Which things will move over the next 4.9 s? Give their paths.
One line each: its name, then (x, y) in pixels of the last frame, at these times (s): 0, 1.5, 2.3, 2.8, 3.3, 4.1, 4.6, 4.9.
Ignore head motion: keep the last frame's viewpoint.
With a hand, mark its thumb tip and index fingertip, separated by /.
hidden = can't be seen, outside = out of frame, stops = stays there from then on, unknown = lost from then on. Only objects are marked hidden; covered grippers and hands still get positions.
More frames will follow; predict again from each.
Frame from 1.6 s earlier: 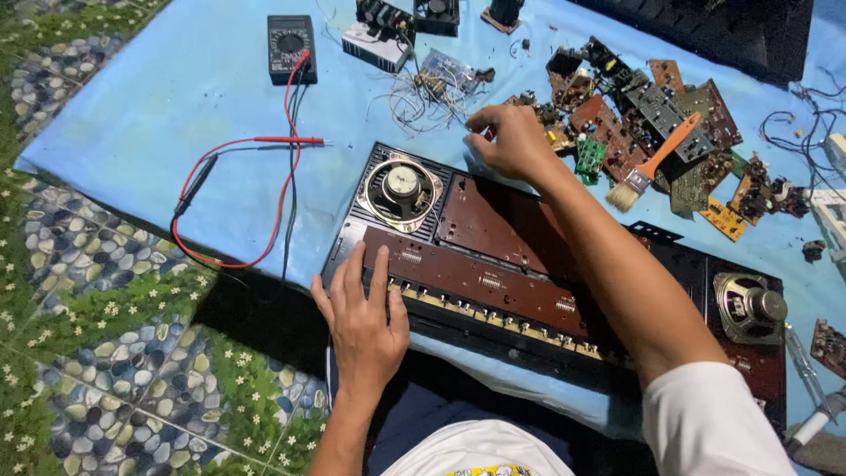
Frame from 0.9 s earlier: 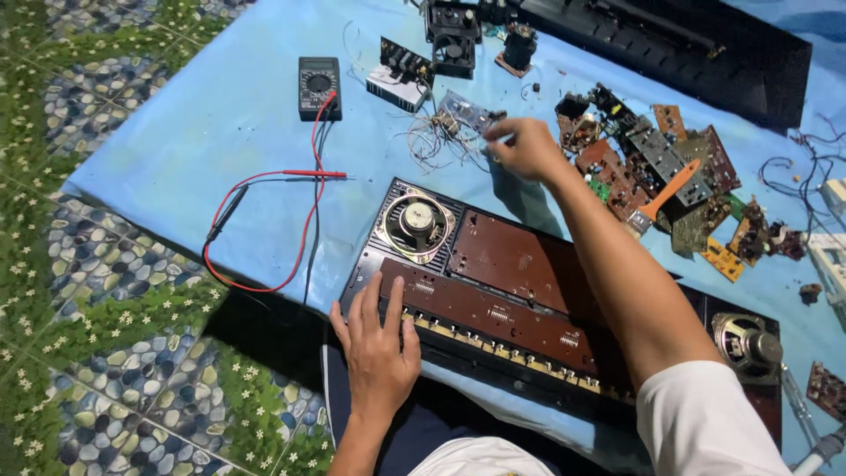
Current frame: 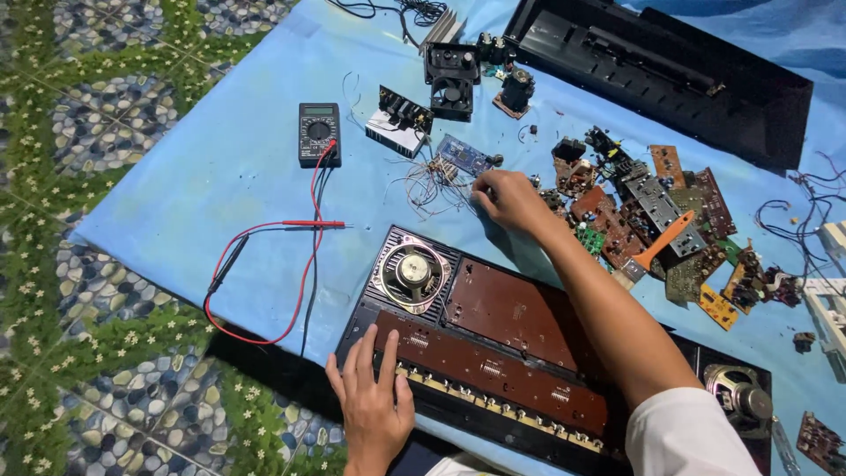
right hand: (474, 195)/(475, 194) (509, 192)/(511, 204) (582, 208)/(578, 212) (510, 175)/(508, 169) (433, 221)/(431, 215) (454, 178)/(452, 174) (465, 166)/(465, 168) (471, 165)/(471, 161)

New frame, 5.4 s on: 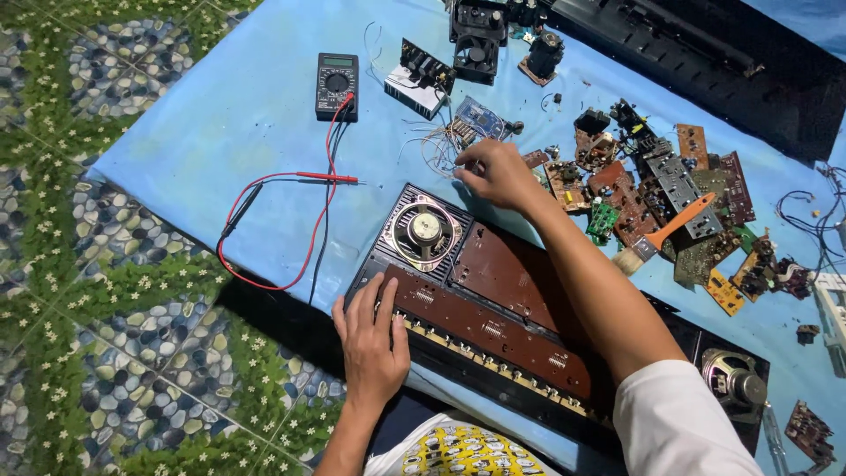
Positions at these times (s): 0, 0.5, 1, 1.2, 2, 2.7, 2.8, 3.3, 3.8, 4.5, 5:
short white wire: hidden hidden hidden hidden (498, 175) hidden hidden hidden (772, 396) (746, 382) (733, 383)
left hand: (398, 317)/(396, 281) (398, 317)/(395, 282) (398, 317)/(395, 282) (398, 317)/(395, 282) (398, 320)/(395, 284) (399, 328)/(394, 296) (413, 331)/(411, 302) (538, 359)/(549, 321) (554, 368)/(554, 326) stops
right hand: (456, 172)/(456, 165) (465, 162)/(461, 162) (464, 165)/(469, 170) (473, 163)/(475, 165) (496, 147)/(488, 150) (562, 187)/(557, 182) (584, 218)/(583, 218) (799, 386)/(799, 382) (787, 420)/(785, 417) (756, 392)/(759, 383) (746, 403)/(747, 392)

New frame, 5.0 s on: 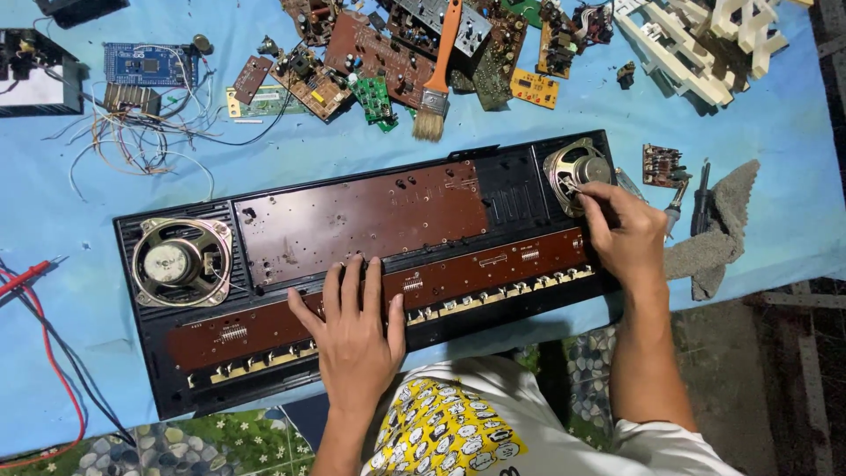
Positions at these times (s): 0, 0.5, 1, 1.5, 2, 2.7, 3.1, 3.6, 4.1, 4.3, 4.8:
short white wire: (568, 185) (543, 186) (542, 187) (542, 187) (555, 174) (535, 197) (542, 193) (544, 193) (548, 192) (552, 205) hidden
right hand: (586, 196)/(583, 186) (574, 211)/(572, 200) (569, 211)/(567, 202) (563, 202)/(563, 193) (570, 179)/(570, 175) (550, 201)/(554, 193) (552, 195)/(554, 189) (563, 197)/(556, 191) (564, 196)/(559, 189) (554, 211)/(556, 204) (562, 218)/(557, 214)

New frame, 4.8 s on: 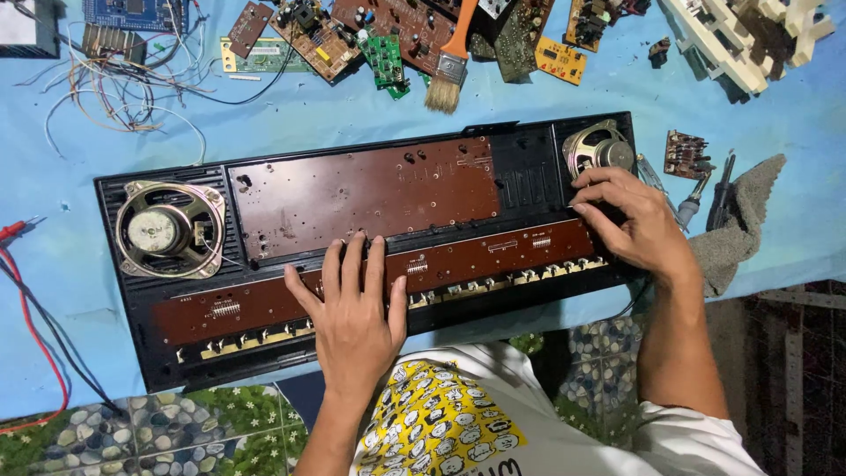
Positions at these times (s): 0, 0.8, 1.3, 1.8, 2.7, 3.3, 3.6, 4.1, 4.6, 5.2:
right hand: (579, 206)/(574, 201) (581, 205)/(577, 205) (579, 205)/(575, 205) (574, 206)/(572, 203) (569, 206)/(569, 203) (568, 205)/(569, 204) (569, 207)/(568, 186) (590, 194)/(594, 183) (590, 181)/(591, 172) (578, 207)/(574, 200)

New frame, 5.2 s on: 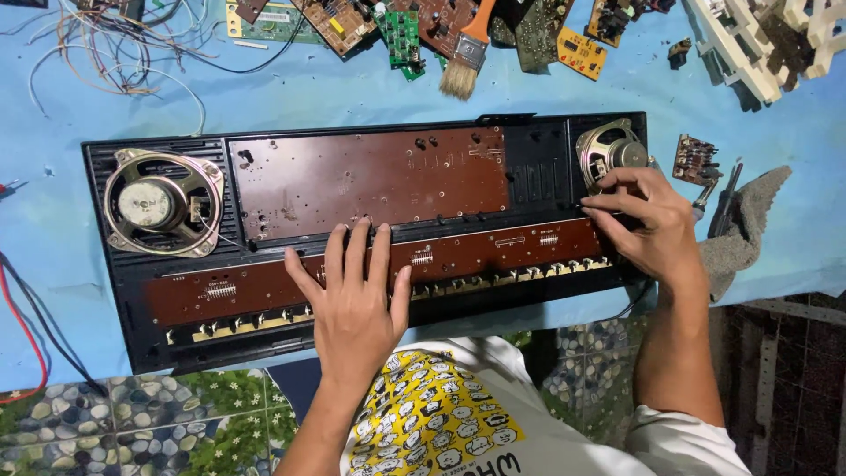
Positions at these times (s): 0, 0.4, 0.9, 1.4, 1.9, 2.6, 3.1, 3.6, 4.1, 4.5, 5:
thin black wire: (251, 69) (251, 69) (251, 69) (251, 69) (251, 69) (251, 69) (251, 69) (251, 69) (251, 69) (207, 35) hidden
left hand: (408, 268)/(386, 227) (408, 268)/(386, 227) (407, 267)/(385, 228) (407, 266)/(385, 228) (407, 268)/(385, 227) (401, 275)/(381, 231) (398, 291)/(388, 244) (341, 294)/(324, 256) (341, 297)/(325, 261) (329, 301)/(311, 266) (332, 298)/(315, 261)
right hand: (590, 207)/(586, 199) (586, 208)/(586, 202) (581, 208)/(582, 202) (579, 208)/(584, 207) (579, 211)/(579, 205) (688, 228)/(697, 205) (649, 235)/(648, 221) (652, 210)/(658, 196) (301, 96)/(284, 76) (229, 57)/(223, 48) outside

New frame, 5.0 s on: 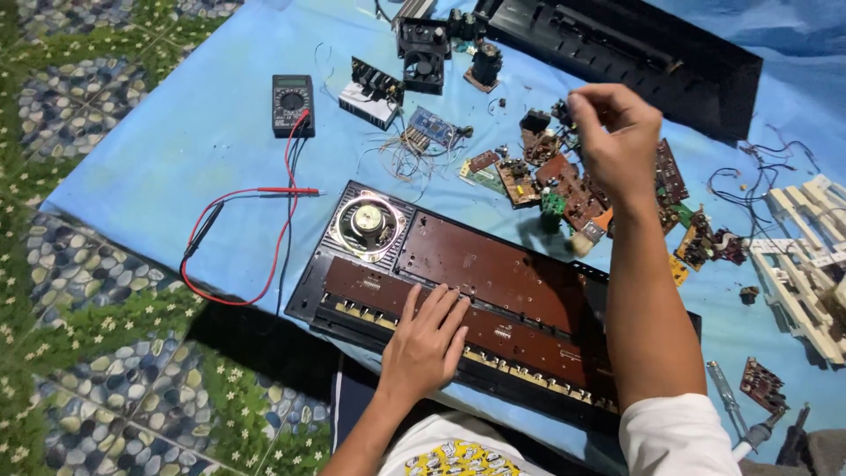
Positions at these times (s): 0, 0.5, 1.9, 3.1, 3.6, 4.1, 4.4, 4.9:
thin black wire: hidden hidden (785, 431) (628, 442) (752, 439) (712, 417) (558, 349) (584, 400)
left hand: (465, 330)/(468, 299) (467, 304)/(437, 255) (530, 405)/(520, 333) (594, 446)/(563, 452) (544, 412)/(530, 436) (559, 381)/(566, 359) (601, 382)/(600, 402) (584, 431)/(551, 442)
right hand: (572, 99)/(571, 96) (633, 146)/(625, 145) (830, 413)/(834, 398) (752, 432)/(749, 423) (782, 441)/(789, 430) (692, 424)/(691, 425) (548, 435)/(549, 420) (594, 371)/(627, 350)

